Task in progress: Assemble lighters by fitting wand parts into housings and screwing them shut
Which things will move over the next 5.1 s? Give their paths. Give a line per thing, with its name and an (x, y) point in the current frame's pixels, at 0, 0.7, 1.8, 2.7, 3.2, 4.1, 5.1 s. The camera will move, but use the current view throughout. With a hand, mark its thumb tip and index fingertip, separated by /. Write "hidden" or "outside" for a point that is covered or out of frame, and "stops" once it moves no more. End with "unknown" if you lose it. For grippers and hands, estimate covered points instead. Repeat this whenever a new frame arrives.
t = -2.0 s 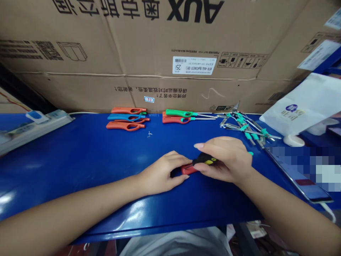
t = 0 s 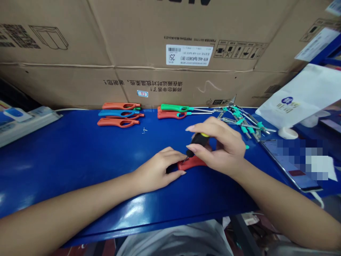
black and yellow screwdriver: (197, 144) (194, 143) (192, 146) (195, 158) (189, 156) (197, 155) (188, 153)
red lighter with metal wand: (194, 161) (195, 161) (195, 162) (186, 164) (192, 163) (184, 165) (197, 161)
left hand: (185, 173)/(192, 162) (186, 173)/(191, 162) (186, 174)/(190, 162) (186, 172)/(190, 165) (186, 172)/(190, 164) (186, 173)/(190, 165) (186, 171)/(186, 168)
right hand: (191, 148)/(188, 132) (191, 148)/(187, 131) (193, 145)/(187, 133) (186, 161)/(179, 146) (194, 160)/(178, 142) (185, 160)/(185, 143) (184, 163)/(177, 143)

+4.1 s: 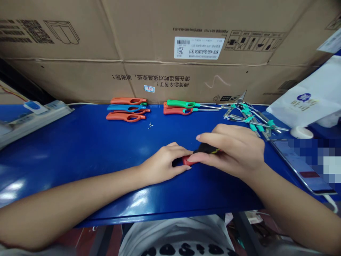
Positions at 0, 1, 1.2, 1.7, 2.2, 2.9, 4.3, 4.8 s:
black and yellow screwdriver: (206, 149) (197, 147) (218, 127) (214, 131) (240, 129) (248, 131) stops
red lighter with metal wand: (189, 161) (203, 157) (201, 158) (199, 157) (183, 110) (191, 109) (189, 133) (186, 132)
left hand: (191, 168)/(195, 161) (191, 166)/(191, 164) (183, 167)/(193, 155) (180, 160)/(185, 154) (170, 114)/(172, 113) (179, 111)/(181, 110) (183, 139)/(186, 137) (179, 138)/(179, 139)
right hand: (192, 154)/(193, 138) (190, 157)/(184, 137) (208, 123)/(211, 109) (217, 136)/(214, 130) (246, 137)/(237, 131) (231, 115)/(232, 102) (202, 134)/(201, 134) (202, 137)/(199, 124)

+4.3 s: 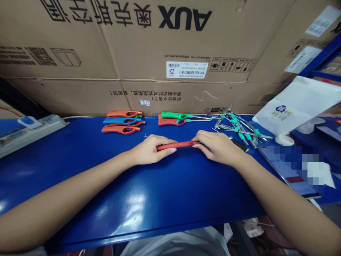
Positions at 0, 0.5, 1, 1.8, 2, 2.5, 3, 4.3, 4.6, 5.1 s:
red lighter with metal wand: (183, 144) (180, 143) (180, 146) (178, 146) (179, 145) (179, 122) (179, 119) (181, 121) (184, 129) (182, 129)
left hand: (176, 150)/(180, 148) (173, 149)/(173, 149) (174, 152)/(169, 155) (176, 147)/(177, 156) (178, 147)/(174, 158) (173, 127)/(171, 125) (174, 122)/(169, 119) (176, 123)/(179, 117) (152, 123)/(151, 117) (124, 128)/(127, 116)
right hand: (194, 145)/(194, 145) (195, 147)/(192, 135) (193, 147)/(191, 146) (196, 146)/(190, 146) (194, 146)/(191, 145) (200, 137)/(194, 123) (195, 146)/(186, 135) (193, 150)/(187, 149) (192, 153)/(189, 149) (187, 143)/(184, 130)

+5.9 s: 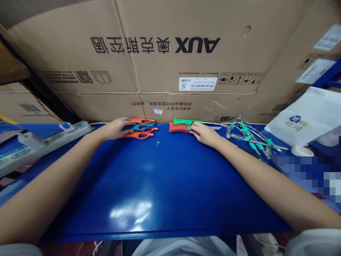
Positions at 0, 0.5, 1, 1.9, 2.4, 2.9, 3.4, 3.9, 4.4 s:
red lighter with metal wand: (186, 129) (185, 128) (186, 129) (189, 137) stops
blue lighter housing half: (140, 127) (138, 127) (168, 147) (188, 163) (194, 178) (195, 181) (196, 182) (195, 179) (193, 176)
left hand: (133, 130)/(137, 125) (137, 132)/(136, 126) (164, 152)/(164, 145) (179, 171)/(184, 159) (180, 171)/(183, 155) (181, 143)/(183, 137) (180, 137)/(184, 132) (184, 176)/(191, 169) (180, 174)/(189, 170)
right hand: (190, 131)/(189, 133) (189, 133)/(187, 130) (193, 133)/(189, 130) (200, 169)/(196, 161) (201, 170)/(207, 175) (200, 170)/(198, 167) (200, 175)/(199, 168) (205, 174)/(202, 172) (203, 172)/(199, 170)

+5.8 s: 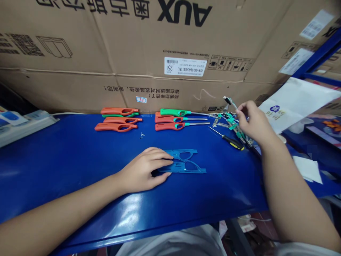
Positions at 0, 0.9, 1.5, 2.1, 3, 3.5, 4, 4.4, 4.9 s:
blue lighter housing half: (181, 168) (175, 162) stops
blue lighter housing half: (178, 154) (170, 148) (167, 148) stops
metal wand part with wires and green collar: (238, 111) (186, 150) (190, 158) (189, 155) (192, 158) (193, 159) (192, 157) (193, 160) (193, 161)
left hand: (170, 174)/(176, 165) (168, 158)/(166, 148) (169, 163)/(173, 157) (166, 158)/(169, 152) (167, 160)/(172, 156) (167, 161)/(172, 156) (167, 159)/(170, 154) (166, 160)/(171, 154) (167, 162)/(171, 159)
right hand: (237, 112)/(235, 112) (187, 150)/(187, 151) (192, 161)/(188, 159) (192, 159)/(185, 157) (195, 159)/(192, 162) (196, 162)/(195, 161) (195, 159)/(193, 159) (196, 163)/(197, 161) (196, 165)/(200, 163)

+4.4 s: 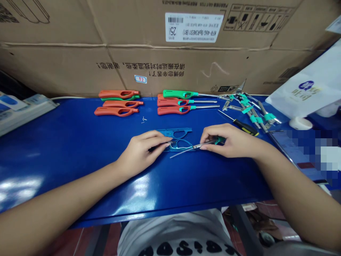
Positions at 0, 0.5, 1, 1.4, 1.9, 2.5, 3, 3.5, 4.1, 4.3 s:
metal wand part with wires and green collar: (199, 146) (199, 147) (199, 149) (201, 152) (199, 148) (198, 150) (196, 151) (192, 151) (187, 153) (187, 153)
left hand: (169, 145)/(174, 140) (170, 148)/(174, 145) (171, 149)/(175, 146) (172, 152)/(177, 148) (171, 150)/(175, 147) (172, 154)/(177, 151) (171, 155)/(176, 152) (170, 154)/(173, 153) stops
right hand: (202, 149)/(203, 147) (201, 151)/(206, 149) (204, 151)/(207, 151) (207, 153)/(209, 155) (204, 148)/(208, 151) (197, 150)/(200, 150) (195, 151)/(200, 151) (192, 157)/(182, 154) (188, 155)/(185, 156) (188, 155)/(185, 156)

